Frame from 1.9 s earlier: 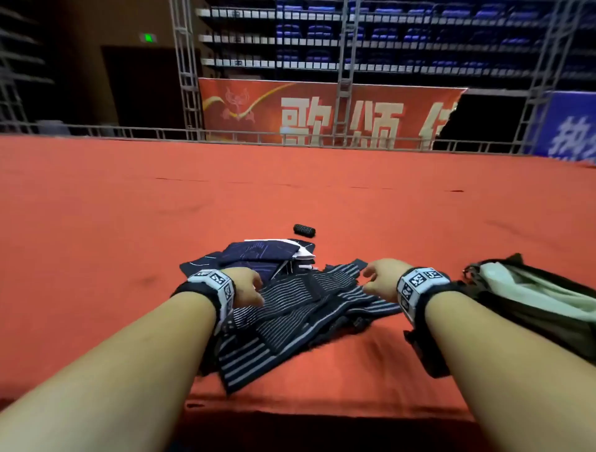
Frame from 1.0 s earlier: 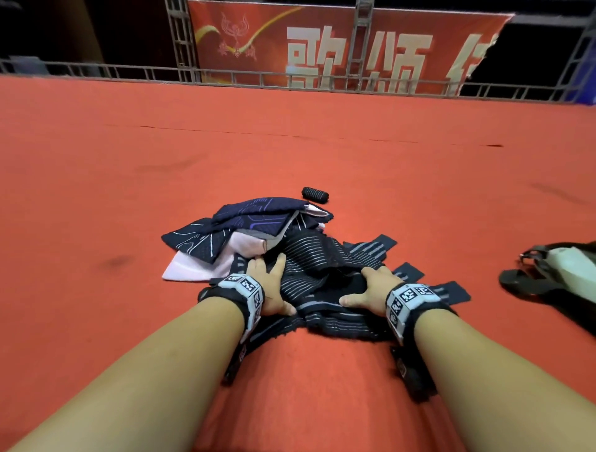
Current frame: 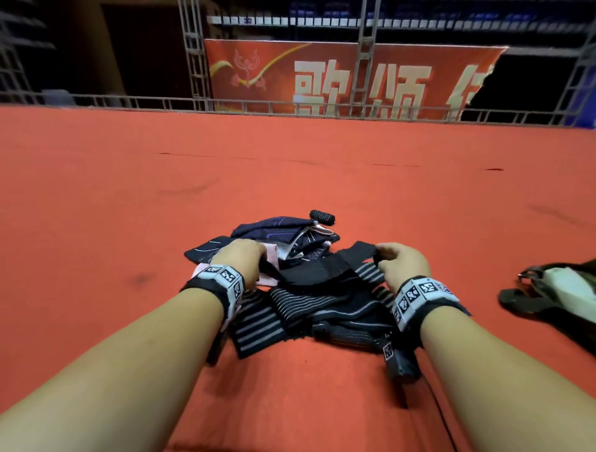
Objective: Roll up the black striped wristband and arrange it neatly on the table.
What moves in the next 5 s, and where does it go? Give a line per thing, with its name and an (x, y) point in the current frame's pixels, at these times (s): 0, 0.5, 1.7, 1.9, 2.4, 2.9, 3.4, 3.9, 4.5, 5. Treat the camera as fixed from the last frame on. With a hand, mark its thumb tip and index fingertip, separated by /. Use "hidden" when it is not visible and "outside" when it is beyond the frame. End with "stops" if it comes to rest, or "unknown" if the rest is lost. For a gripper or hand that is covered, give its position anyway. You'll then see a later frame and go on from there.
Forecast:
black pinstriped wristband: (321, 268) (351, 254) (411, 288) (421, 283) (403, 258) (360, 273) (351, 356) (382, 372) (425, 376) (418, 376)
left hand: (259, 269)/(265, 264) (258, 248)/(279, 242) (402, 321)/(410, 287) (394, 281)/(402, 281) (351, 288)/(342, 284) (251, 272)/(252, 261) (261, 311)/(268, 292) (350, 331)/(361, 320) (427, 409)/(423, 347) (406, 395)/(410, 348)
right hand: (384, 267)/(373, 249) (436, 258)/(439, 259) (418, 283)/(406, 256) (439, 275)/(424, 251) (494, 223)/(504, 214) (450, 273)/(458, 263) (426, 358)/(437, 359) (433, 365)/(447, 373) (445, 368)/(447, 372) (452, 369)/(447, 369)

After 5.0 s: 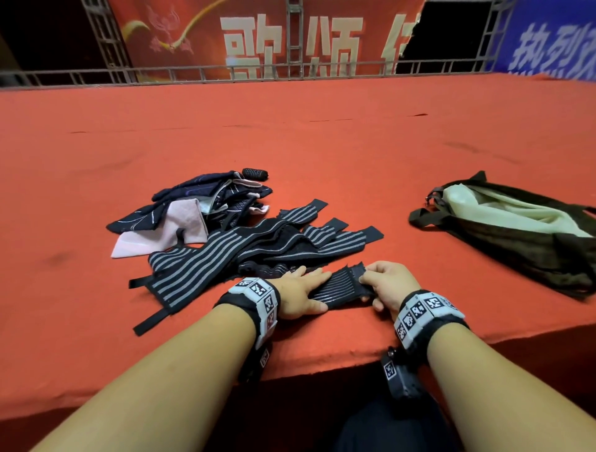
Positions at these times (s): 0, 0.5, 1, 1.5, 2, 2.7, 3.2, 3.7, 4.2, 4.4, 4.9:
black pinstriped wristband: (335, 289) (338, 291) (339, 288) (326, 292) (330, 304) (332, 301) (330, 297) (333, 294) stops
left hand: (326, 306)/(330, 269) (327, 307)/(334, 276) (328, 305)/(334, 275) (301, 290)/(310, 270) (273, 326)/(303, 317) (329, 294)/(308, 290) (326, 283)/(310, 285) (323, 288)/(311, 285) (326, 287)/(311, 288) (327, 287)/(312, 287) (322, 308)/(332, 280)
right hand: (362, 277)/(360, 279) (347, 284)/(355, 273) (353, 283)/(357, 274) (364, 277)/(366, 269) (345, 280)/(351, 264) (342, 286)/(343, 284) (349, 286)/(350, 286) (351, 280)/(353, 282) (350, 287)/(353, 282) (349, 287)/(349, 278) (351, 290)/(347, 281)

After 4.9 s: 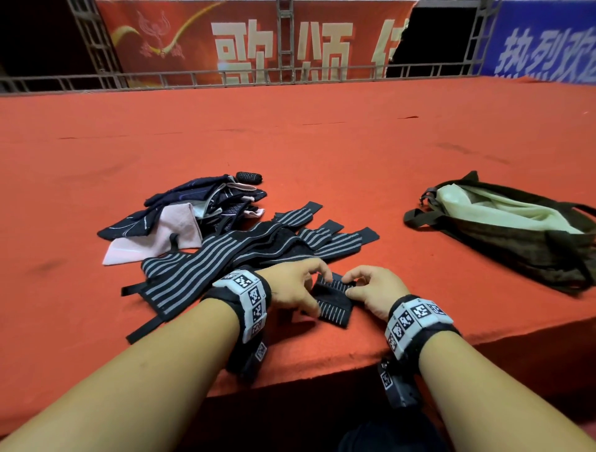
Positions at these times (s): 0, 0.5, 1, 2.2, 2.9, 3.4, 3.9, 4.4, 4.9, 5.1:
black pinstriped wristband: (332, 299) (335, 295) (337, 292) (331, 289) (337, 288) (342, 279) (343, 285) (345, 284) (342, 278) (331, 271)
left hand: (319, 312)/(328, 283) (320, 288)/(331, 289) (338, 273)/(321, 272) (334, 279)/(338, 272) (333, 285)/(340, 273) (336, 283)/(345, 276) (330, 305)/(346, 281) (343, 278)/(349, 280) (339, 283)/(345, 279) (329, 276)/(335, 266)
right hand: (347, 293)/(343, 284) (350, 289)/(340, 289) (344, 286)/(344, 288) (341, 286)/(342, 286) (348, 269)/(348, 281) (359, 261)/(356, 270) (356, 273)/(356, 273) (358, 274)/(358, 269) (360, 276)/(365, 255) (358, 296)/(341, 266)

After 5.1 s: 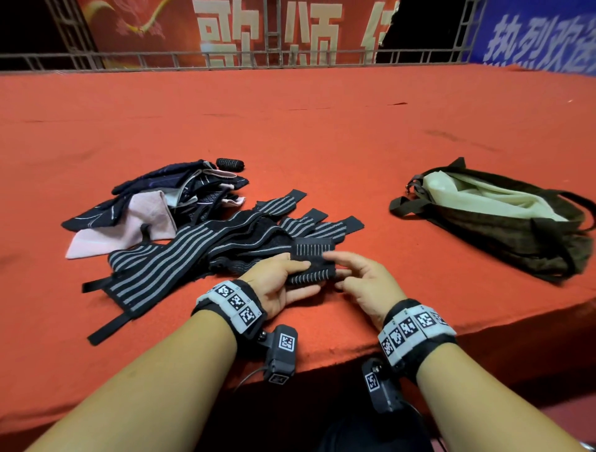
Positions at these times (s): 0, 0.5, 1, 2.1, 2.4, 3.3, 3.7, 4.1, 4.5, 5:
black pinstriped wristband: (312, 262) (315, 260) (317, 263) (319, 277) (316, 279) (238, 300) (191, 309) (205, 304) stops
black pinstriped wristband: (237, 264) (237, 264) (237, 264) (237, 264) (237, 264) (237, 264) (237, 264) (237, 264) (228, 243) (228, 224)
left hand: (310, 267)/(316, 256) (308, 273)/(320, 253) (317, 273)/(325, 258) (311, 274)/(326, 267) (311, 264)/(323, 268) (241, 289)/(238, 288) (190, 299)/(188, 288) (214, 280)/(208, 265) (199, 273)/(214, 235) (205, 259)/(207, 223)
right hand: (340, 288)/(322, 256) (333, 260)/(329, 265) (329, 259)/(338, 265) (337, 269)/(328, 265) (332, 266)/(329, 276) (250, 299)/(254, 301) (202, 299)/(204, 308) (272, 271)/(267, 264) (258, 262)/(257, 236) (274, 190)/(273, 202)

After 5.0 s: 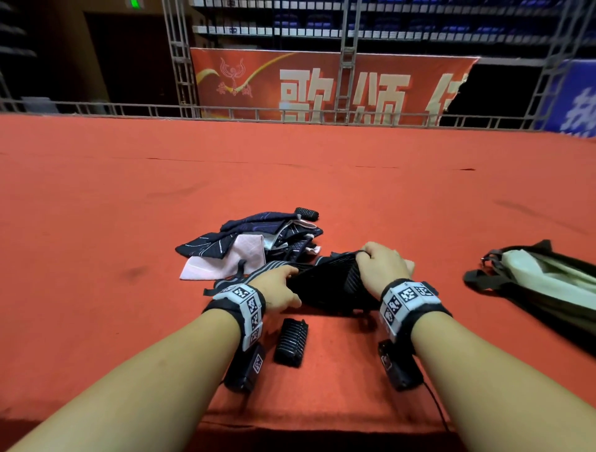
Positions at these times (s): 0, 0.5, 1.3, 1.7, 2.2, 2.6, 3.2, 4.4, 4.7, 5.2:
black pinstriped wristband: (333, 280) (361, 249) (357, 260) (354, 242) (345, 252) (374, 235) (449, 275) (332, 252) (347, 295) (385, 358)
bunch of long black wraps with grey stripes: (293, 278) (333, 294) (308, 301) (297, 285) (352, 300) stops
left hand: (299, 303)/(299, 271) (284, 270)/(286, 270) (280, 257)/(268, 255) (222, 263)/(228, 257) (305, 229)/(303, 225) (378, 262)/(382, 188) (410, 228)/(441, 160) (242, 200)/(249, 221) (276, 237)/(278, 240) (363, 274)/(357, 296)
right hand: (367, 254)/(363, 263) (407, 208)/(404, 222) (409, 239)/(411, 241) (405, 224)/(405, 226) (372, 216)/(366, 207) (385, 210)/(386, 199) (427, 178)/(427, 196) (423, 260)/(428, 257) (429, 299)/(426, 282) (436, 343)/(439, 331)

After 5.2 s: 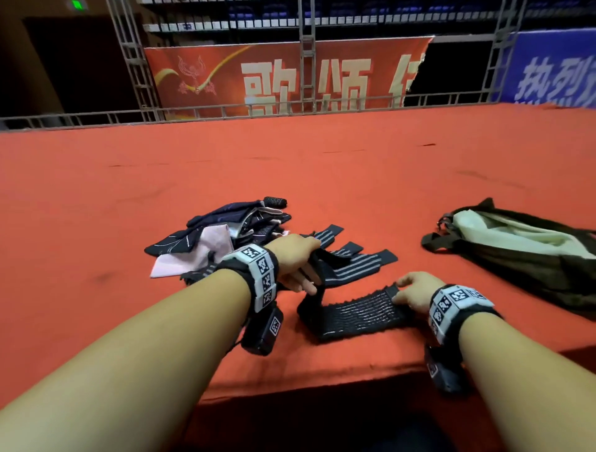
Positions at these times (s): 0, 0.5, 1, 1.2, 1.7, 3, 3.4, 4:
black pinstriped wristband: (343, 317) (379, 310) (386, 309) (387, 307) (390, 309) (348, 308) (340, 319) (342, 318)
left hand: (318, 245)/(317, 267) (377, 319)/(358, 278) (390, 332)/(374, 295) (393, 326)/(378, 292) (399, 326)/(379, 291) (317, 319)/(324, 293) (302, 349)/(325, 337) (337, 311)/(332, 316)
right hand: (394, 301)/(397, 291) (392, 306)/(397, 298) (394, 306)/(396, 297) (397, 305)/(396, 298) (388, 307)/(394, 297) (383, 301)/(384, 293) (357, 301)/(362, 294) (378, 291)/(374, 289)

